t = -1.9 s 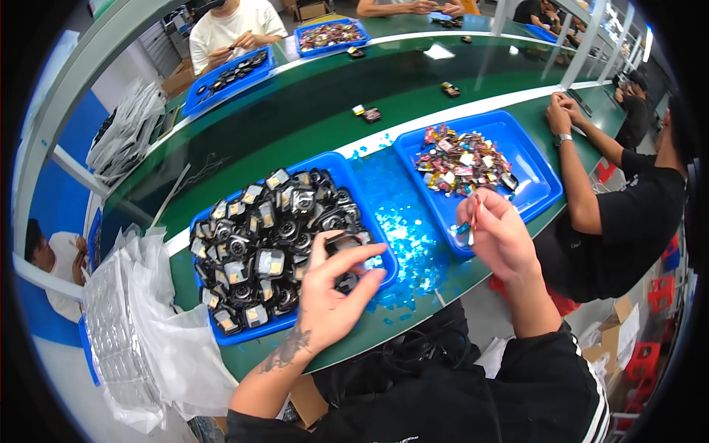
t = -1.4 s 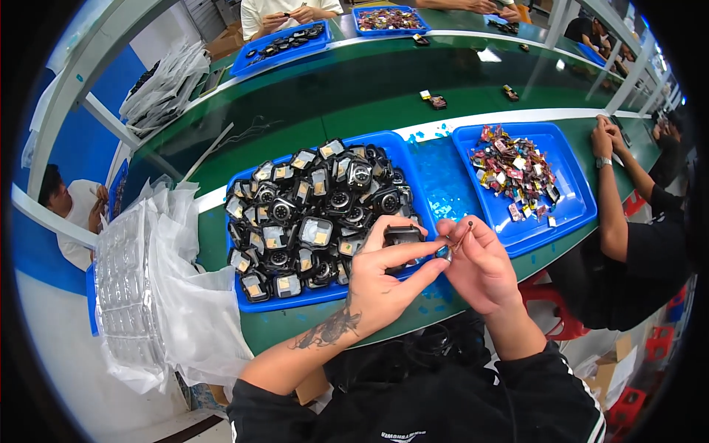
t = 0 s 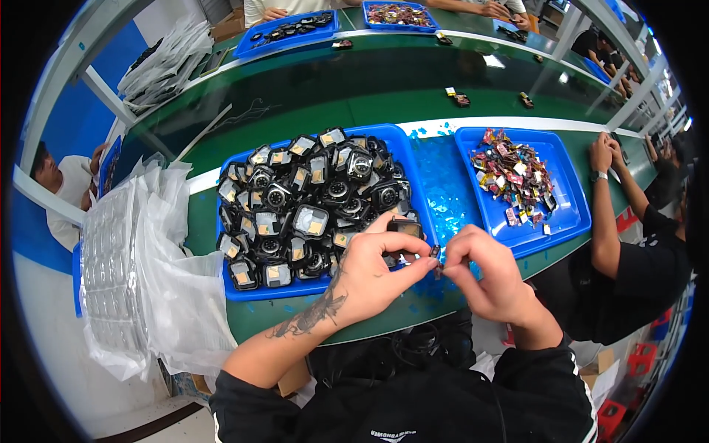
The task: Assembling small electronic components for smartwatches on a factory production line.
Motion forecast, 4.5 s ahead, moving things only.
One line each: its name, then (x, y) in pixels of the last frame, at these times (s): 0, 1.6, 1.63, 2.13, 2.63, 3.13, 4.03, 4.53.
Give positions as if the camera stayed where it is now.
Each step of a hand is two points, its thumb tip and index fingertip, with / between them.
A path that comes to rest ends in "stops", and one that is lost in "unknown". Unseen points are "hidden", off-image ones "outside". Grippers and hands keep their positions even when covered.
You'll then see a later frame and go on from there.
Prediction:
black smartwatch case: (405, 229) (412, 230) (415, 228) (433, 225) (437, 230) (435, 227) (430, 217) (436, 233)
red circuit board with battery: (436, 261) (448, 278) (449, 275) (443, 261) (436, 262) (439, 260) (445, 243) (456, 252)
left hand: (429, 267)/(427, 256) (415, 247)/(423, 214) (413, 246)/(421, 204) (423, 252)/(419, 205) (426, 258)/(429, 213) (422, 258)/(426, 212) (426, 242)/(412, 189) (424, 254)/(443, 241)
right hand: (449, 265)/(452, 258) (460, 259)/(457, 239) (459, 261)/(455, 242) (446, 256)/(439, 239) (443, 244)/(442, 228) (435, 242)/(436, 233) (439, 264)/(450, 231) (453, 258)/(448, 241)

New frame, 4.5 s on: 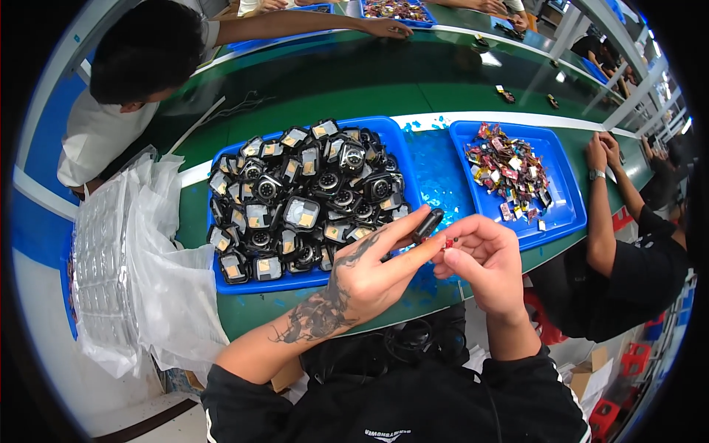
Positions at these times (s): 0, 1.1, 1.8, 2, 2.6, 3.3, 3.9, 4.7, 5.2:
black smartwatch case: (428, 225) (427, 225) (361, 223) (386, 142) (440, 78) stops
red circuit board with battery: (449, 244) (431, 246) (376, 240) (391, 156) (427, 81) stops
black smartwatch case: hidden hidden hidden hidden (309, 181) (376, 189) (397, 206) (389, 211) (377, 205)
red circuit board with battery: hidden hidden hidden hidden hidden (479, 168) (435, 240) (417, 232) (444, 233)
left hand: (416, 248)/(436, 234) (420, 251)/(430, 219) (411, 237)/(411, 193) (372, 213)/(368, 179) (301, 185)/(285, 188) (380, 193)/(370, 160) (423, 244)/(422, 227) (410, 233)/(406, 227) (390, 213)/(382, 169)
right hand: (446, 251)/(441, 234) (439, 243)/(453, 222) (422, 225)/(426, 191) (420, 147)/(419, 123) (454, 93)/(457, 92) (478, 171)/(480, 163) (442, 228)/(443, 223) (449, 220)/(445, 209) (460, 224)/(462, 212)

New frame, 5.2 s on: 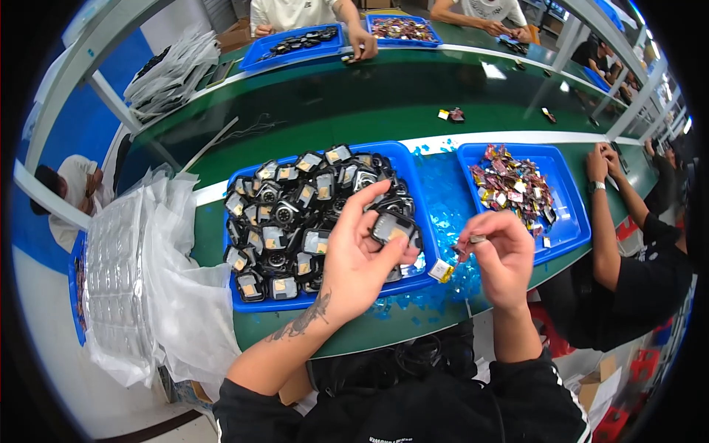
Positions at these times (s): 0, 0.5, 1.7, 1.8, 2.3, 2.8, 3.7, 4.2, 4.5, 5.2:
black smartwatch case: (392, 229) (385, 217) (421, 231) (422, 231) (421, 220) (426, 235) (434, 235) (371, 247) (403, 103) (454, 116)
red circuit board with battery: (455, 256) (420, 281) (428, 268) (429, 267) (432, 254) (433, 269) (436, 254) (371, 267) (392, 106) (448, 115)
left hand: (405, 237)/(397, 195) (383, 214)/(378, 197) (413, 252)/(421, 213) (413, 254)/(422, 217) (401, 235)/(404, 195) (409, 259)/(432, 236) (420, 263)/(436, 231) (413, 246)/(406, 189) outside (327, 261)/(325, 243)
right hand: (470, 246)/(473, 235) (427, 269)/(426, 257) (428, 244)/(432, 238) (430, 243)/(434, 239) (449, 237)/(465, 219) (445, 262)/(440, 252) (439, 255)/(459, 230) (435, 227)/(443, 187) (410, 109)/(419, 94) (486, 158)/(486, 153)

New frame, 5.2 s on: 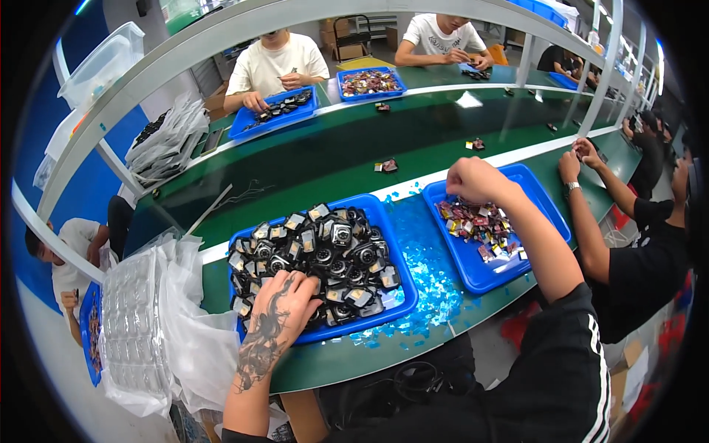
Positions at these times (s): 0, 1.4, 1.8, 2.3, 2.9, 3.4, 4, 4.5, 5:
black smartwatch case: hidden (374, 269) (367, 271) (378, 294) (362, 257) (384, 267) (386, 269) (387, 269) (378, 266)
red circuit board with battery: hidden (405, 277) (395, 274) (400, 302) (392, 292) (388, 292) (387, 290) (389, 299) (385, 290)
left hand: (318, 302)/(314, 287) (403, 289)/(400, 280) (397, 284)/(397, 276) (402, 290)/(408, 290) (370, 272)/(363, 239) (387, 289)/(385, 255) (386, 292)/(386, 258) (388, 295)/(391, 261) (373, 281)/(375, 249)
right hand: (451, 192)/(451, 188) (413, 276)/(412, 267) (410, 270)/(410, 268) (413, 283)/(404, 268) (408, 277)/(405, 266) (397, 288)/(392, 276) (398, 286)/(392, 273) (396, 285)/(398, 280) (407, 275)/(413, 256)

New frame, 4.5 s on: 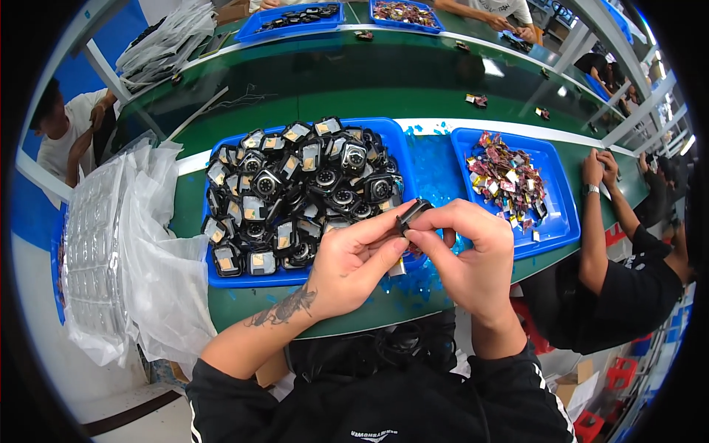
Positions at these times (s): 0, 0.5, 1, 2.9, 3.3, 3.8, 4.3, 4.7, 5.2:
black smartwatch case: (413, 214) (408, 207) (403, 213) (412, 86) (458, 90) stops
red circuit board with battery: (410, 254) (412, 242) (414, 241) (402, 83) (452, 87) stops
black smartwatch case: hidden hidden hidden hidden (305, 223) (390, 216) (379, 205) (388, 212) (382, 218)
red circuit board with battery: hidden hidden hidden hidden hidden hidden (560, 182) (427, 223) (416, 239)
left hand: (401, 244)/(411, 203) (388, 225)/(395, 184) (391, 243)/(410, 216) (296, 246)/(282, 240) (299, 242)/(293, 233) (385, 192)/(382, 168) (387, 208)/(395, 184) (419, 251)/(424, 229) (413, 246)/(412, 233)
right hand: (415, 235)/(421, 229) (433, 226)/(445, 203) (425, 240)/(425, 227) (408, 97)/(421, 82) (349, 109)/(349, 132) (446, 208)/(441, 205) (542, 164)/(543, 157) (428, 215)/(420, 208) (424, 228)/(425, 220)

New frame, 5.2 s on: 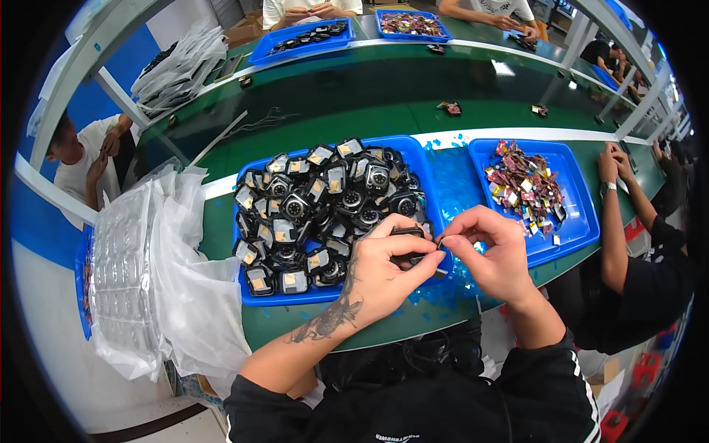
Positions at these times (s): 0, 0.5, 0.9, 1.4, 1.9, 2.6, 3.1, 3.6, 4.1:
black smartwatch case: (408, 234) (411, 244) (423, 272) (429, 225) (440, 230) (432, 219) (428, 240) stops
red circuit board with battery: (440, 253) (440, 251) (447, 293) (438, 263) (439, 259) (442, 244) (449, 260) (436, 261) (437, 257)
left hand: (438, 259)/(436, 247) (434, 247)/(435, 239) (442, 264)/(452, 265) (426, 245)/(426, 195) (431, 256)/(441, 206) (421, 238)/(429, 200) (426, 255)/(442, 241) (431, 261)/(448, 233) (431, 258)/(426, 197)
right hand: (447, 241)/(448, 234) (472, 227)/(464, 217) (452, 264)/(446, 253) (445, 252)/(443, 237) (446, 246)/(447, 240) (456, 240)/(467, 223) (458, 256)/(457, 246) (446, 255)/(458, 231) (436, 251)/(446, 217)

